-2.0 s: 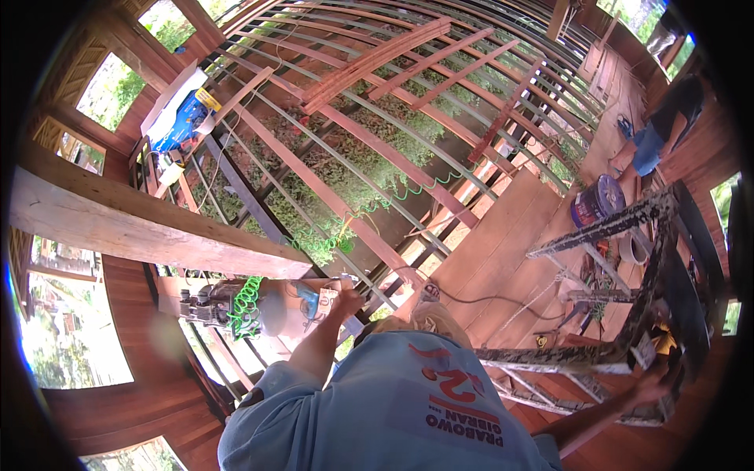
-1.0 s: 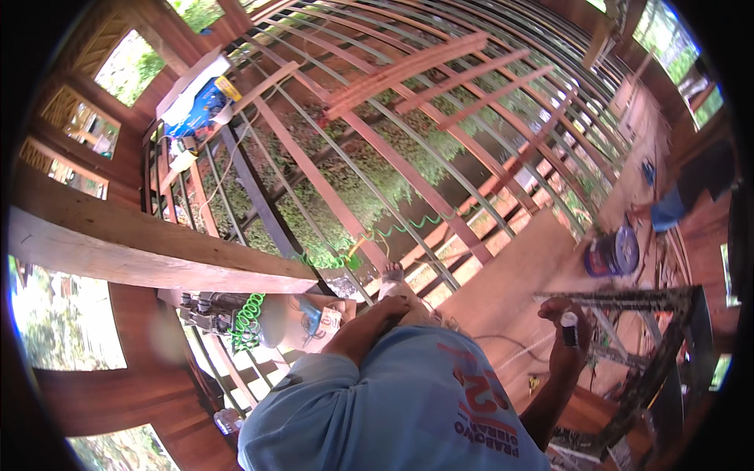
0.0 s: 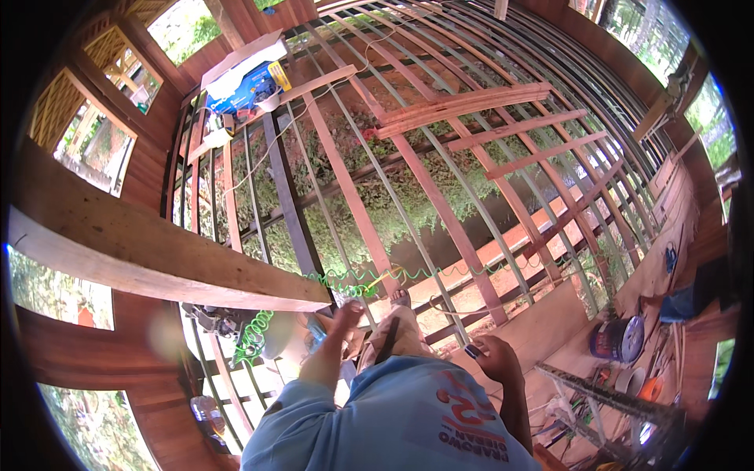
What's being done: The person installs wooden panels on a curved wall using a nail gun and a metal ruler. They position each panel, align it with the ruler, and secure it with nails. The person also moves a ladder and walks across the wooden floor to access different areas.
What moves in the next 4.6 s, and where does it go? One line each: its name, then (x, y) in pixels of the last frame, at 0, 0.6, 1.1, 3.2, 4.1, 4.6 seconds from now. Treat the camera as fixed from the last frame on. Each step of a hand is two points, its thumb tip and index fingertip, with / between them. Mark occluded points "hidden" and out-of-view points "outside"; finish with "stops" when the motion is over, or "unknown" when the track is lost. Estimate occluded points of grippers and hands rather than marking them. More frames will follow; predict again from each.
small black and silver tape measure: (474, 351) (419, 219) (402, 197) hidden hidden (424, 4)
left hand: (363, 311)/(358, 304) (283, 290)/(282, 291) (312, 267)/(312, 272) (322, 63)/(322, 66) (360, 29)/(359, 32) (362, 22)/(362, 24)
right hand: (470, 350)/(475, 340) (421, 214)/(416, 213) (402, 192)/(401, 200) (409, 71)/(411, 71) (406, 53)/(406, 55) (423, 3)/(423, 5)

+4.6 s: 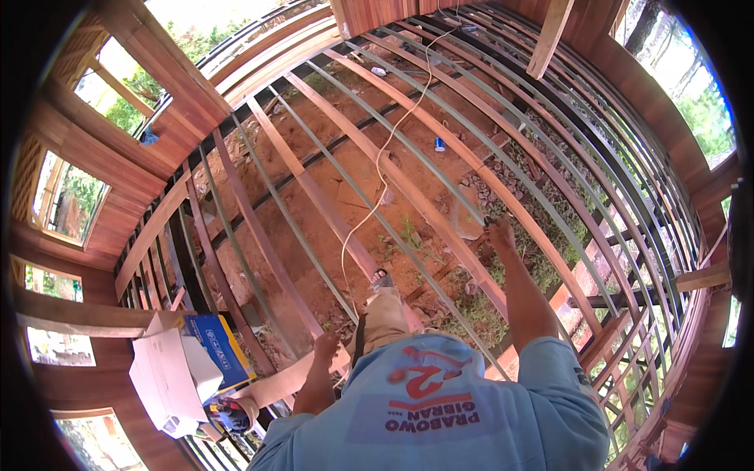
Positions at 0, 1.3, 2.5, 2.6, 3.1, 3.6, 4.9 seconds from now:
small black and silver tape measure: (488, 228) (415, 60) (358, 38) (347, 30) (331, 32) outside (325, 5)
left hand: (339, 334)/(340, 335) (331, 145)/(331, 150) (291, 74)/(292, 78) (292, 71)/(293, 75) (261, 56)/(261, 59) (275, 33)/(275, 36) (289, 12)/(289, 15)
right hand: (487, 229)/(484, 228) (416, 61)/(414, 62) (357, 37)/(361, 40) (346, 28)/(349, 32) (331, 32)/(330, 33) outside (325, 4)/(323, 6)

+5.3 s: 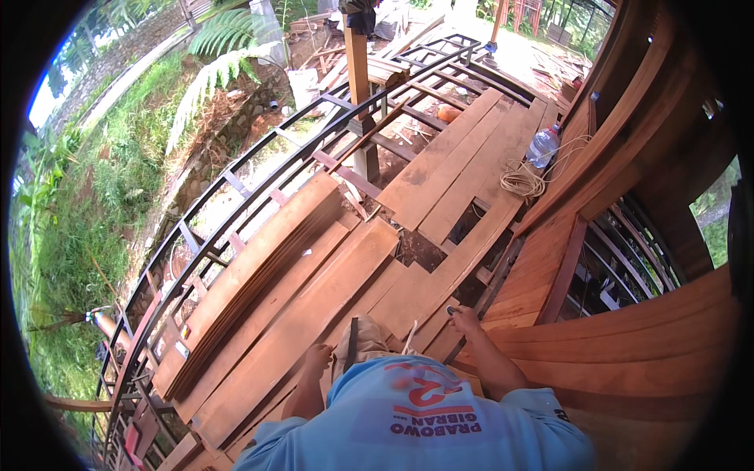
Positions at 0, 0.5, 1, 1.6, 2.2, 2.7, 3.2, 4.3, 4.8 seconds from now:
small black and silver tape measure: (451, 311) hidden hidden (477, 120) (479, 142) (491, 132) (518, 120) (552, 128) (524, 113)
left hand: (331, 346)/(333, 349) (334, 239)/(332, 244) (386, 133)/(386, 136) (414, 60)/(412, 63) (428, 58)/(428, 62) (470, 63)/(469, 66) (498, 70)/(496, 74) (574, 89)/(575, 90) (594, 99)/(598, 99)
right hand: (452, 314)/(450, 313) (445, 287)/(450, 292) (452, 229)/(453, 241) (477, 120)/(474, 126) (479, 142)/(477, 147) (490, 130)/(488, 136) (517, 119)/(514, 121) (550, 125)/(549, 126) (525, 111)/(522, 113)

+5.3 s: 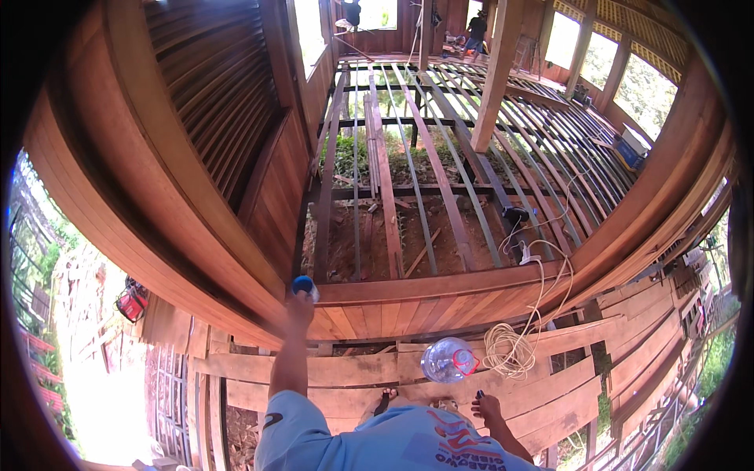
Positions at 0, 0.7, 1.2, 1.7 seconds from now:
small black and silver tape measure: (479, 396) (466, 364) (524, 389) (546, 389)
blue and white plastic cup: (304, 288) (455, 365) (515, 390) (536, 386)
left hand: (309, 296)/(306, 296) (452, 382)/(448, 377) (483, 377)/(481, 368) (496, 367)/(492, 356)
right hand: (478, 395)/(475, 398) (463, 365)/(453, 359) (524, 390)/(518, 384) (549, 387)/(536, 378)

